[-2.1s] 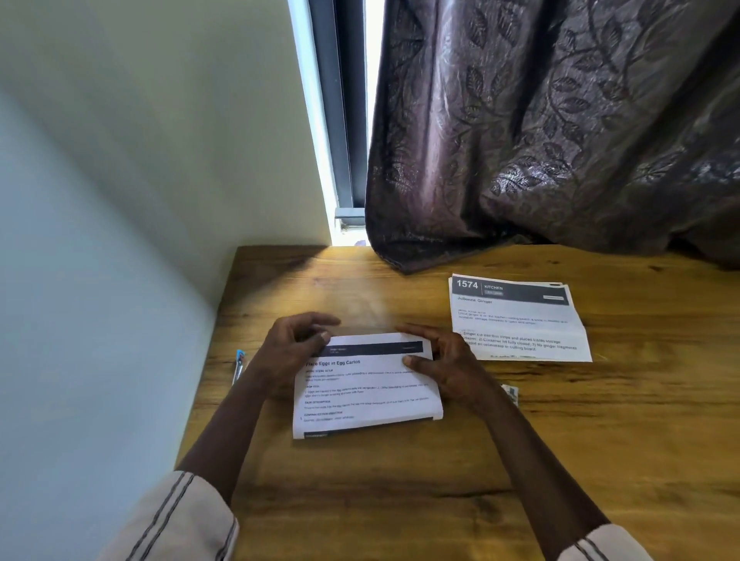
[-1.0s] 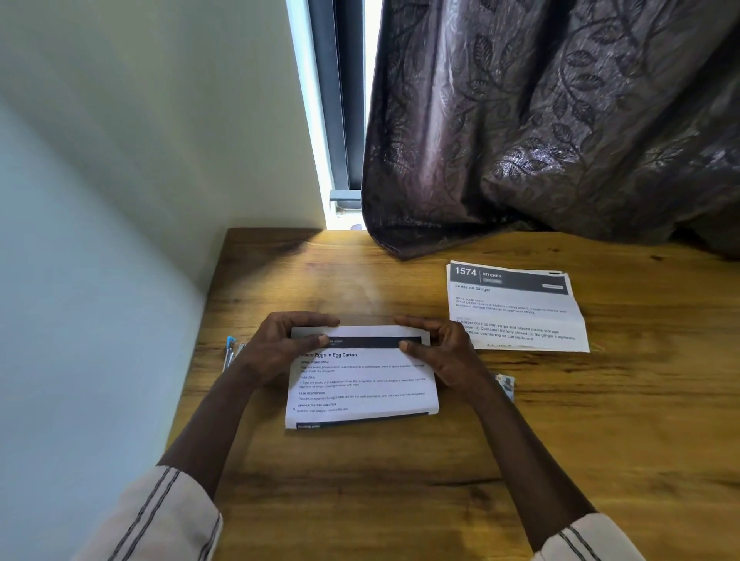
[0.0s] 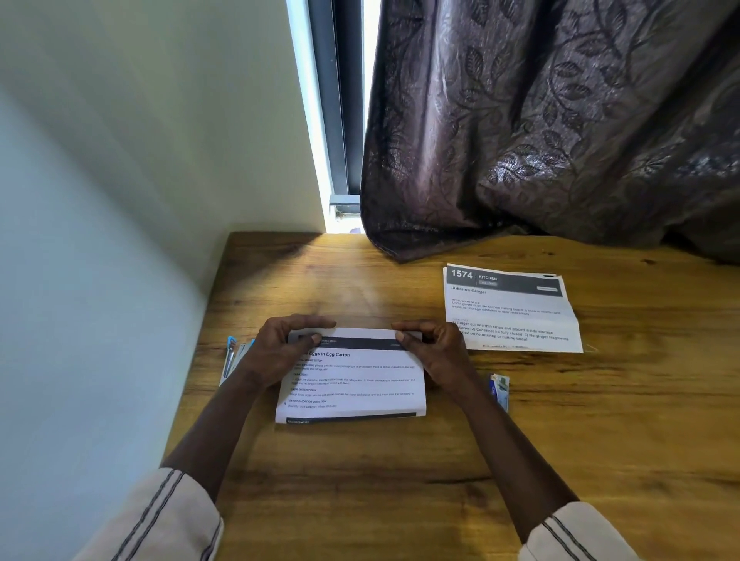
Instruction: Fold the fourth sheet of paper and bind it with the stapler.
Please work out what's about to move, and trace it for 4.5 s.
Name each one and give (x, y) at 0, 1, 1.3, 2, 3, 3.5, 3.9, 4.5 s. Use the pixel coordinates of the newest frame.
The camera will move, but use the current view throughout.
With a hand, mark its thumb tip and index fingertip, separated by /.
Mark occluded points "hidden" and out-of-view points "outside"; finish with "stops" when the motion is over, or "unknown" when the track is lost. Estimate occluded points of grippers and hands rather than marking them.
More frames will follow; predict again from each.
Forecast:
folded printed sheet (egg carton instructions): (351, 375) (359, 373) (364, 373) (356, 375) (350, 375) (355, 376) (354, 375) (337, 368)
left hand: (320, 334)/(331, 322) (321, 343)/(329, 324) (325, 358)/(339, 326) (382, 365)/(343, 321) (327, 368)/(306, 335) (363, 367)/(356, 339) (365, 369)/(357, 339) (252, 377)/(229, 344)
right hand: (397, 335)/(395, 326) (405, 343)/(401, 326) (406, 343)/(397, 321) (396, 355)/(392, 334) (385, 358)/(393, 337) (388, 363)/(396, 344) (419, 376)/(428, 354) (319, 357)/(344, 320)

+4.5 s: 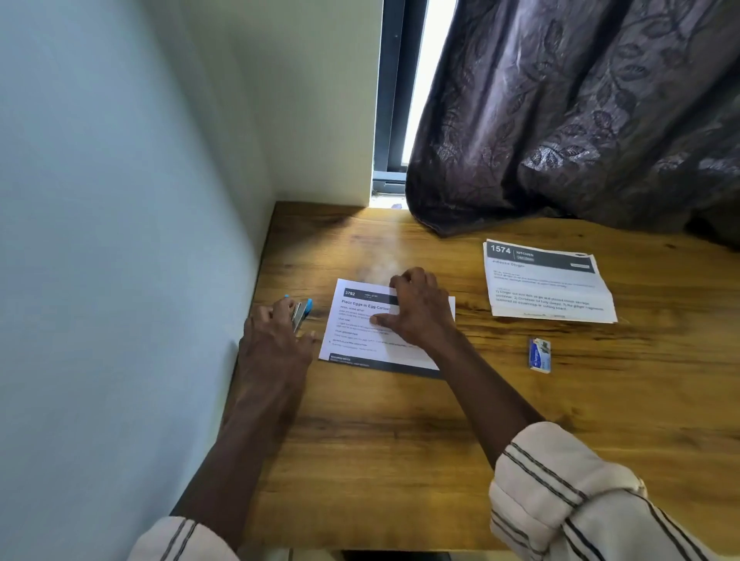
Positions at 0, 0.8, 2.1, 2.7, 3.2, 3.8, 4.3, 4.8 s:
folded printed sheet (egg carton instructions): (387, 330) (393, 340) (397, 346) (396, 344) (416, 347) (536, 282) (558, 277) (545, 283)
grey and blue stapler: (296, 319) (334, 302) (331, 292) (322, 283) (313, 294) (310, 303) stops
left hand: (311, 332)/(288, 301) (334, 313)/(345, 294) (353, 294)/(362, 282) (339, 294)/(343, 274) (343, 285)/(331, 272) (469, 274)/(477, 270) (508, 263)/(492, 256) (496, 285)/(490, 275)
right hand: (372, 318)/(393, 285) (377, 317)/(381, 286) (381, 312)/(390, 300) (387, 306)/(390, 299) (419, 303)/(416, 297) (616, 291)/(627, 284) (611, 285)/(609, 284) (584, 298)/(586, 284)

